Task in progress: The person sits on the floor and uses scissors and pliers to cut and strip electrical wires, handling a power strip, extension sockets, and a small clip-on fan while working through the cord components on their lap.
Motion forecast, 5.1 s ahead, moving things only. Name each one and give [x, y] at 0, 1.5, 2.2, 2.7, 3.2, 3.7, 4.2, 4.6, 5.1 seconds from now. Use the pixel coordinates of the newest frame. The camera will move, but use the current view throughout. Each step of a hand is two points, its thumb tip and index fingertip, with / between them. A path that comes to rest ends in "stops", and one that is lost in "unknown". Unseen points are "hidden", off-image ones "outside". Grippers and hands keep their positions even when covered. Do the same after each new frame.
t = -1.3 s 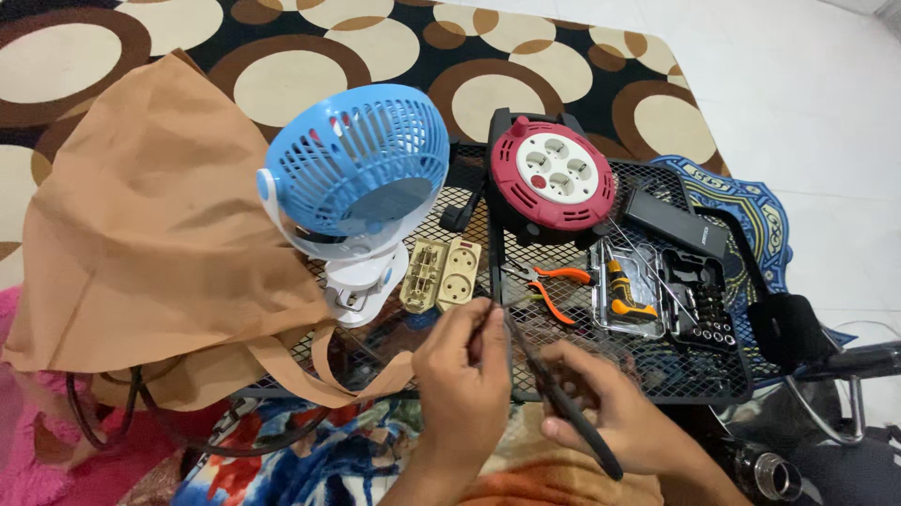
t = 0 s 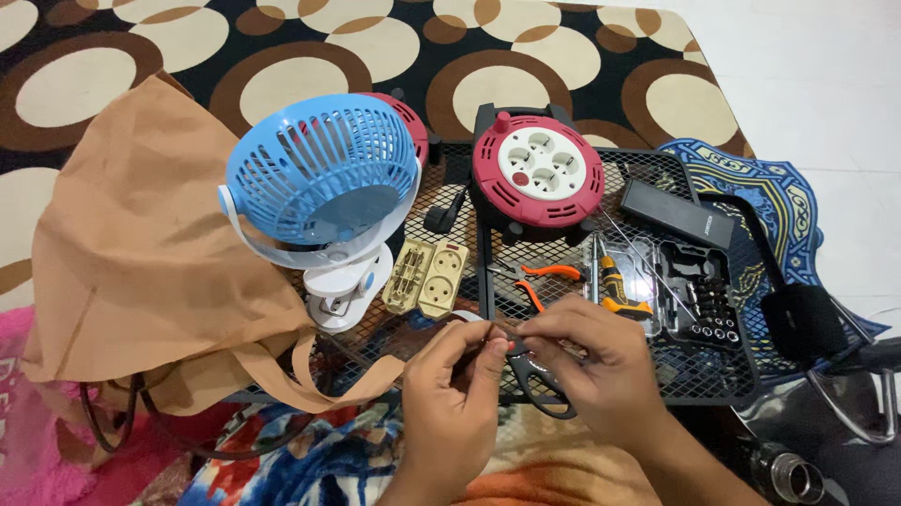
orange-handled pliers: [534, 280] [547, 284] [508, 329] [513, 321] [506, 317] [498, 316] [502, 339] [500, 345] [515, 313]
dark brown electrical cable: [479, 347] [462, 312] [468, 313] [472, 312] [479, 315] [479, 321] stops
left hand: [503, 342]/[505, 342] [480, 299]/[481, 309] [484, 299]/[490, 310] [488, 302]/[496, 305] [506, 313]/[505, 308] [505, 312]/[501, 323] [499, 318]/[496, 316] [497, 319]/[498, 318] [504, 318]/[504, 322]
right hand: [528, 346]/[524, 329] [549, 292]/[547, 261] [529, 340]/[516, 324] [529, 330]/[526, 328] [521, 325]/[526, 326] [511, 326]/[524, 332] [512, 329]/[515, 345] [511, 330]/[505, 349] [531, 325]/[536, 319]

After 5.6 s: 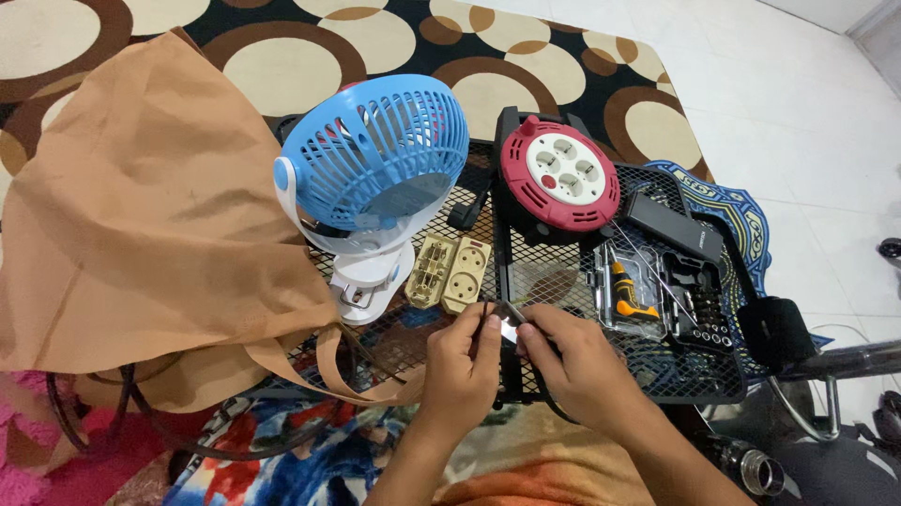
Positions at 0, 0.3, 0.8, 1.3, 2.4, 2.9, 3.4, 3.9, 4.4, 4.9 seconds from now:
dark brown electrical cable: [480, 323] [477, 328] [478, 319] [483, 320] [472, 310] [486, 321] [472, 313] [466, 310] [468, 315] [490, 329]
left hand: [497, 317]/[506, 318] [496, 310]/[504, 320] [498, 303]/[507, 313] [497, 308]/[504, 327] [487, 302]/[491, 322] [498, 309]/[505, 323] [498, 307]/[501, 322] [497, 305]/[496, 328] [490, 313]/[491, 334] [507, 321]/[513, 339]
right hand: [524, 330]/[518, 327] [520, 328]/[522, 319] [522, 322]/[521, 313] [518, 323]/[519, 331] [512, 320]/[505, 313] [521, 318]/[519, 310] [522, 324]/[517, 319] [521, 325]/[517, 319] [528, 329]/[524, 320] [529, 320]/[527, 311]

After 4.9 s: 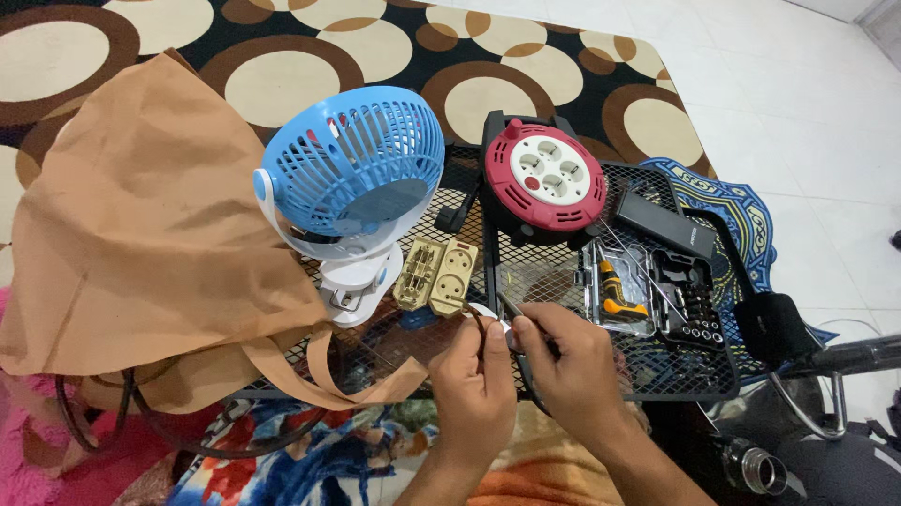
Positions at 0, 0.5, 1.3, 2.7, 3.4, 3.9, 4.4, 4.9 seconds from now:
orange-handled pliers: [514, 315] [538, 335] [513, 353] [509, 333] [510, 333] [506, 332] [509, 331] [546, 346]
left hand: [496, 321]/[503, 339] [492, 306]/[499, 322] [489, 319]/[489, 322] [495, 330]/[495, 325] [494, 338]/[498, 328] [488, 339]/[493, 328] [493, 336]/[491, 327] [480, 311]/[480, 321]
right hand: [520, 319]/[519, 311] [549, 323]/[545, 313] [523, 350]/[503, 347] [518, 343]/[508, 335] [522, 346]/[512, 332] [517, 344]/[512, 330] [519, 340]/[514, 337] [553, 341]/[541, 338]

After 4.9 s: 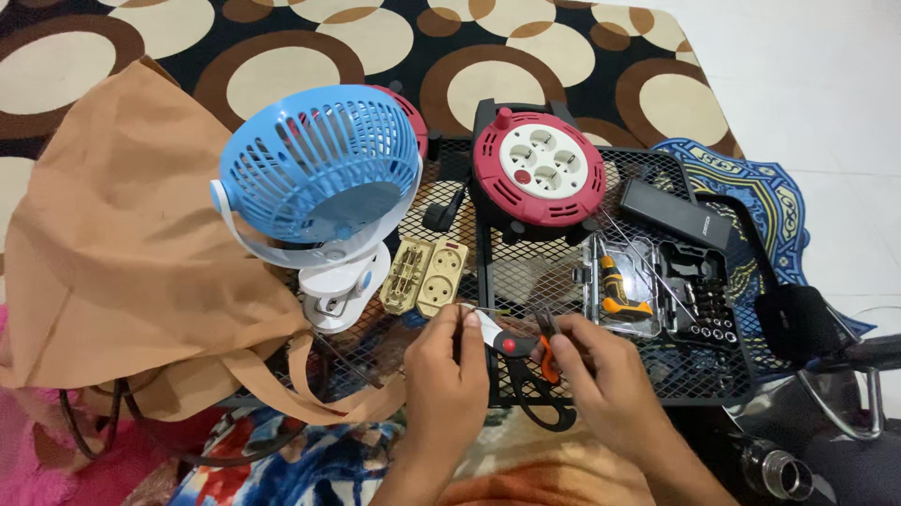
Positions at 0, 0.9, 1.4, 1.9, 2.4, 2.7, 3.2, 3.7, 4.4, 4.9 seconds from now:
orange-handled pliers: [548, 344] [500, 325] [504, 320] [515, 325] [516, 319] [513, 314] [518, 311] [516, 314] [523, 317] [588, 336]
dark brown electrical cable: [459, 329] [461, 340] [458, 323] [482, 336] [486, 342] [476, 329] [491, 332] [493, 336] [493, 341] [467, 354]
left hand: [473, 313]/[475, 322] [477, 322]/[482, 335] [476, 328]/[489, 343] [495, 336]/[496, 358] [488, 325]/[492, 339] [487, 329]/[490, 343] [493, 326]/[500, 329] [496, 330]/[499, 340] [502, 346]/[509, 354] [482, 345]/[492, 358]
right hand: [555, 340]/[543, 336] [505, 337]/[504, 332] [514, 335]/[518, 314] [526, 338]/[526, 319] [521, 332]/[525, 317] [522, 325]/[526, 313] [516, 323]/[517, 310] [523, 332]/[523, 319] [535, 330]/[540, 309] [609, 334]/[589, 325]

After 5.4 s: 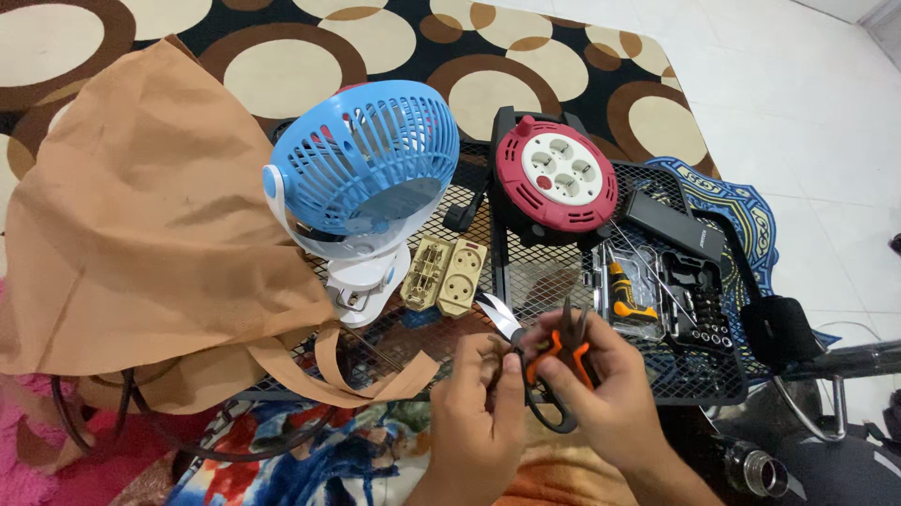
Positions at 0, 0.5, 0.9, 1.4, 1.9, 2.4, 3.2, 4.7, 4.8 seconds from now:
black-handled scissors: [524, 342] [524, 342] [524, 342] [524, 342] [537, 347] [543, 364] [569, 401] [547, 388] [546, 389]
orange-handled pliers: [566, 347] [585, 324] [585, 320] [507, 287] [527, 295] stops
dark brown electrical cable: [498, 371] [514, 363] [512, 371] [476, 354] [470, 341] [491, 353] [473, 351] [459, 325] [459, 326]
left hand: [513, 359]/[506, 357] [530, 367]/[538, 367] [530, 369]/[533, 373] [492, 349]/[486, 368] [488, 335]/[492, 348] [508, 349]/[506, 352] [491, 342]/[497, 358] [475, 326]/[478, 336] [475, 325]/[477, 335]
right hand: [544, 365]/[544, 326] [552, 335]/[553, 313] [554, 338]/[551, 307] [506, 305]/[508, 272] [557, 383]/[563, 331] [559, 392]/[553, 341] [587, 405]/[551, 380] [558, 434]/[541, 378] [558, 434]/[539, 376]

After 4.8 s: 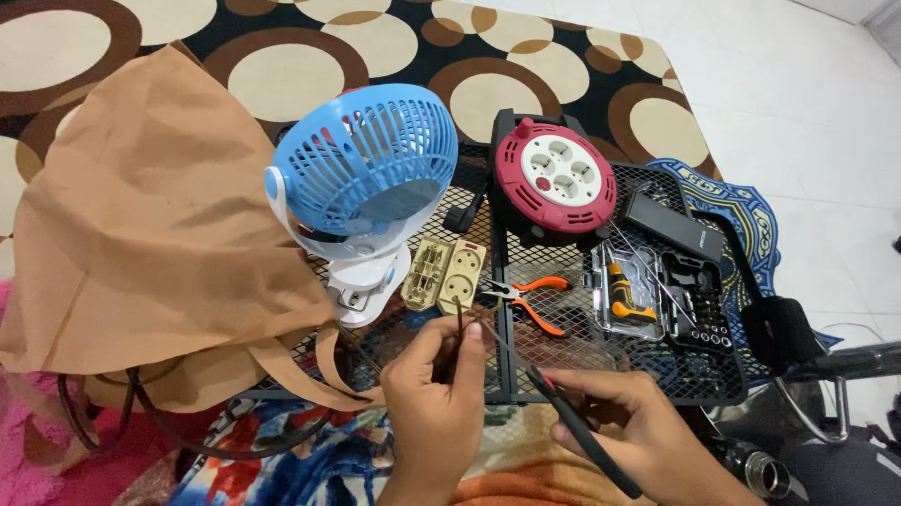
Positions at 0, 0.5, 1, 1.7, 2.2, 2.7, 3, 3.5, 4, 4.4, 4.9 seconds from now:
black-handled scissors: [546, 389] [545, 388] [551, 389] [560, 395] [559, 398] [555, 394] [554, 385] [561, 380] [559, 383] [586, 359] [545, 293]
dark brown electrical cable: [459, 326] [460, 327] [463, 331] [466, 337] [469, 344] [469, 343] [470, 330] [470, 322] [464, 323] [455, 331] [473, 337]
left hand: [474, 325]/[477, 335] [473, 332]/[478, 336] [480, 334]/[484, 330] [484, 342]/[494, 337] [487, 341]/[491, 340] [485, 340]/[485, 338] [481, 327]/[480, 324] [486, 320]/[488, 311] [488, 320]/[495, 309] [479, 325]/[490, 322] [496, 341]/[501, 339]
right hand: [558, 434]/[540, 377] [554, 433]/[537, 374] [561, 432]/[540, 376] [575, 434]/[550, 390] [571, 444]/[552, 387] [565, 433]/[547, 387] [562, 423]/[545, 384] [564, 410]/[546, 371] [560, 414]/[539, 376] [589, 397]/[574, 359] [523, 329]/[527, 291]

